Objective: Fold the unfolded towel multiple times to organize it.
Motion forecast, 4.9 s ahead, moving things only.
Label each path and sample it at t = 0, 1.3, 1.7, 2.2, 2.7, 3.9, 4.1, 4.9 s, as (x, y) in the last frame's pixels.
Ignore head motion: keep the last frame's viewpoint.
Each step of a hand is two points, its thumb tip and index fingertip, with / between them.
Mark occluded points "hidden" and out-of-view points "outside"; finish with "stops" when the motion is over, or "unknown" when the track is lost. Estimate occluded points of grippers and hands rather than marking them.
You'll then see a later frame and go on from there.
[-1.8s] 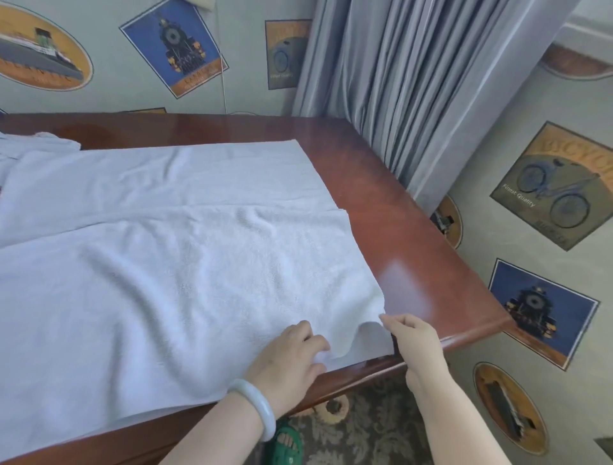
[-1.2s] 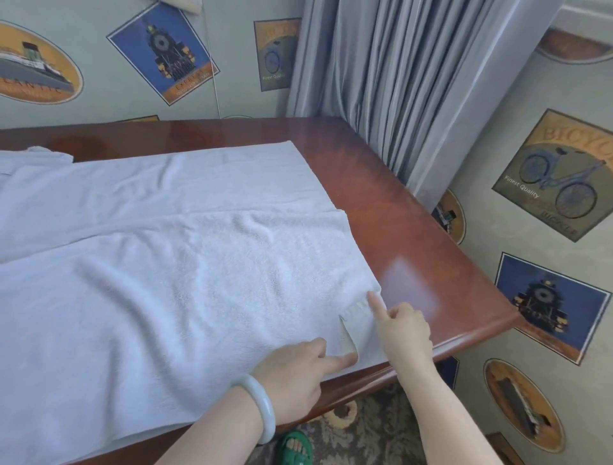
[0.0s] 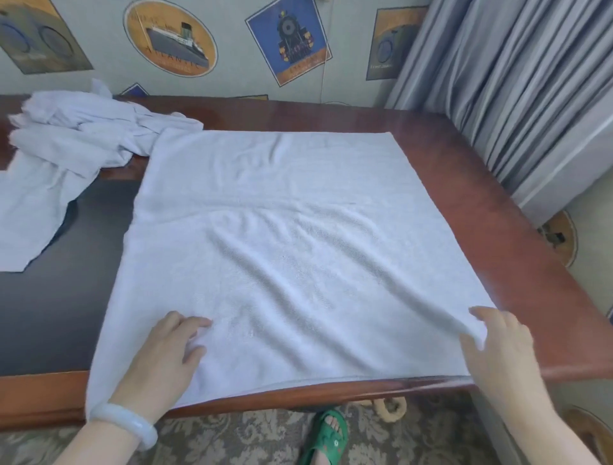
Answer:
large white bath towel: (285, 244) (284, 263) (262, 248) (273, 241) (272, 230) (273, 198) (270, 187) (263, 173)
left hand: (200, 348)/(213, 329) (61, 428)/(61, 431) (3, 407)/(21, 380) (98, 295)/(83, 288) (245, 257)/(242, 234) (192, 180)/(191, 174) (203, 155)/(197, 141) (205, 131)/(202, 124)
right hand: (464, 344)/(470, 319) (228, 366)/(210, 338) (201, 357)/(184, 326) (265, 276)/(274, 244) (264, 250)/(266, 225) (261, 175)/(274, 166) (260, 161)/(275, 150) (235, 117)/(254, 118)

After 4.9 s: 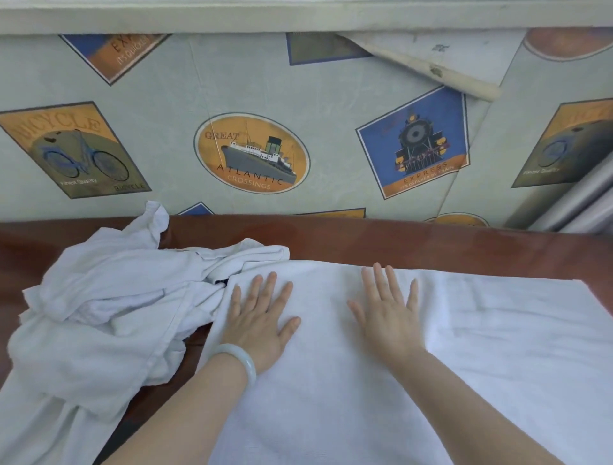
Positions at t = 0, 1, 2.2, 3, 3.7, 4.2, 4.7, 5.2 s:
large white bath towel: (402, 403) (409, 400) outside outside outside outside outside outside
left hand: (300, 312)/(288, 280) (487, 356)/(468, 329) outside/(543, 396) outside outside outside outside outside
right hand: (351, 291)/(366, 269) (511, 341)/(486, 303) outside outside outside outside outside outside

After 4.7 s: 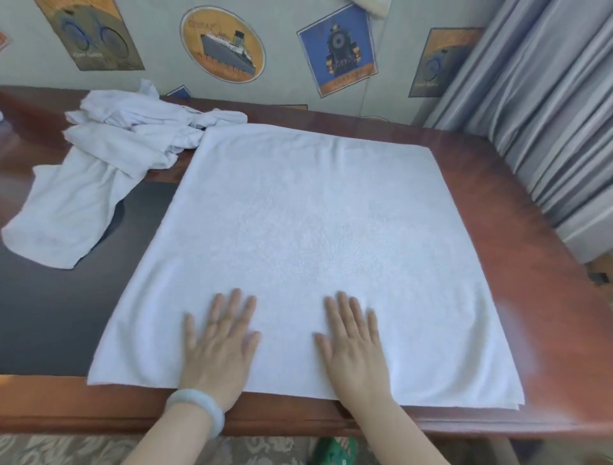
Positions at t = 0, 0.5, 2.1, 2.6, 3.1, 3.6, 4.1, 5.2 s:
large white bath towel: (311, 249) (301, 252) (321, 253) (319, 250) (317, 247) (327, 246) (326, 245) (312, 216)
left hand: (251, 334)/(245, 302) (357, 328)/(350, 299) (89, 365)/(73, 389) unknown
right hand: (321, 331)/(333, 301) (397, 341)/(407, 318) (237, 394)/(247, 347) unknown

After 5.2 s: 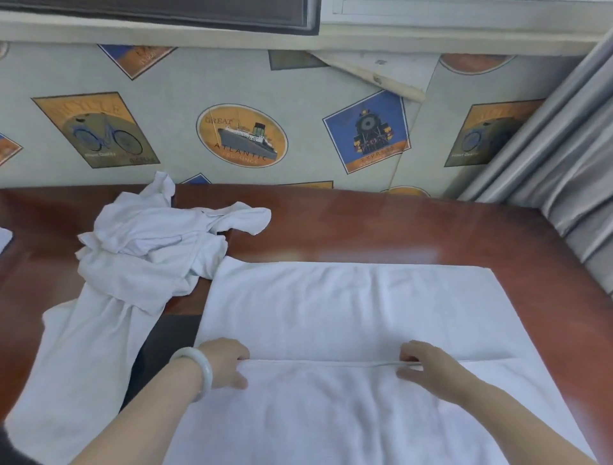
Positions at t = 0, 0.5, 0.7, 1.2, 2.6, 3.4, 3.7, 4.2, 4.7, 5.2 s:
large white bath towel: (364, 369) (363, 328) (351, 315) (336, 300) (354, 313) (369, 307) (376, 308) (365, 329) (385, 378) (400, 429)
left hand: (249, 379)/(240, 369) (242, 288)/(229, 287) (232, 283)/(220, 286) (224, 258)/(222, 262) (362, 288)/(354, 273) (420, 276)/(409, 264) (434, 295)/(428, 277) (363, 327)/(351, 308) (339, 385)/(323, 357) (348, 449)/(330, 407)
right hand: (399, 374)/(411, 373) (375, 295)/(379, 290) (354, 292)/(360, 293) (342, 264)/(348, 266) (462, 282)/(477, 279) (488, 264)/(490, 272) (468, 276)/(472, 262) (415, 324)/(415, 305) (407, 387)/(408, 358) (423, 448)/(422, 402)

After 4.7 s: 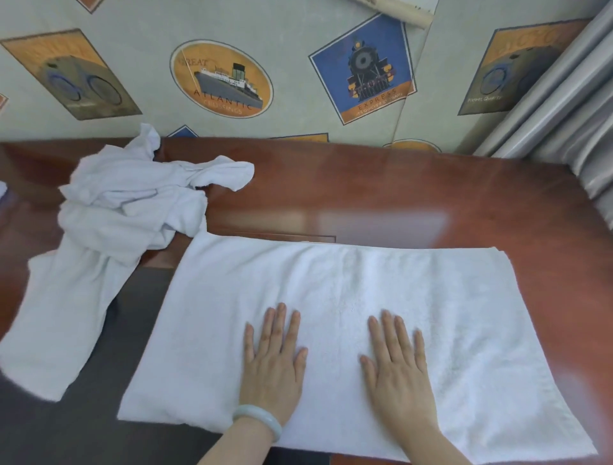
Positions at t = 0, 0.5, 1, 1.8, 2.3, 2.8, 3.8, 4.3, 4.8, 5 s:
large white bath towel: (350, 340) (357, 390) (344, 430) (260, 463) (268, 451) (267, 401) (285, 362) (289, 355) (292, 360) (304, 365)
left hand: (298, 344)/(290, 316) (300, 404)/(289, 364) (253, 435)/(251, 387) outside outside (153, 361)/(144, 367) (186, 309)/(189, 297) (183, 287)/(186, 289) (178, 280)/(178, 286) (186, 289)/(186, 289)
right hand: (370, 351)/(379, 322) (378, 409)/(385, 366) (290, 435)/(305, 387) (194, 464)/(201, 411) outside/(202, 422) (210, 376)/(224, 340) (211, 304)/(202, 298) (218, 286)/(227, 290) (261, 285)/(285, 294) (292, 282)/(315, 300)

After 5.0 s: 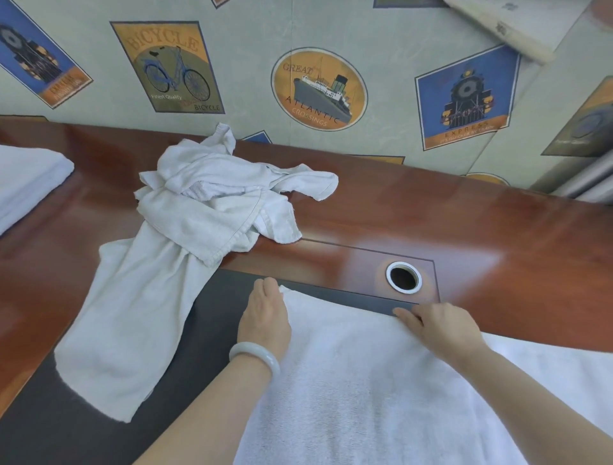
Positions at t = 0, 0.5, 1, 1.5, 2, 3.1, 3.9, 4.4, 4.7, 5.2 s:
large white bath towel: (431, 407) (460, 428) (460, 444) outside (460, 462) outside (546, 462) outside (514, 434) (441, 406)
left hand: (277, 299)/(278, 299) (266, 303)/(273, 295) (351, 358)/(348, 328) (423, 401)/(423, 360) outside/(567, 446) outside outside outside (575, 406)/(515, 365) (571, 418)/(541, 371)
right hand: (399, 305)/(428, 329) (356, 359)/(367, 328) (355, 385)/(361, 347) (437, 449)/(433, 406) outside outside outside outside outside outside

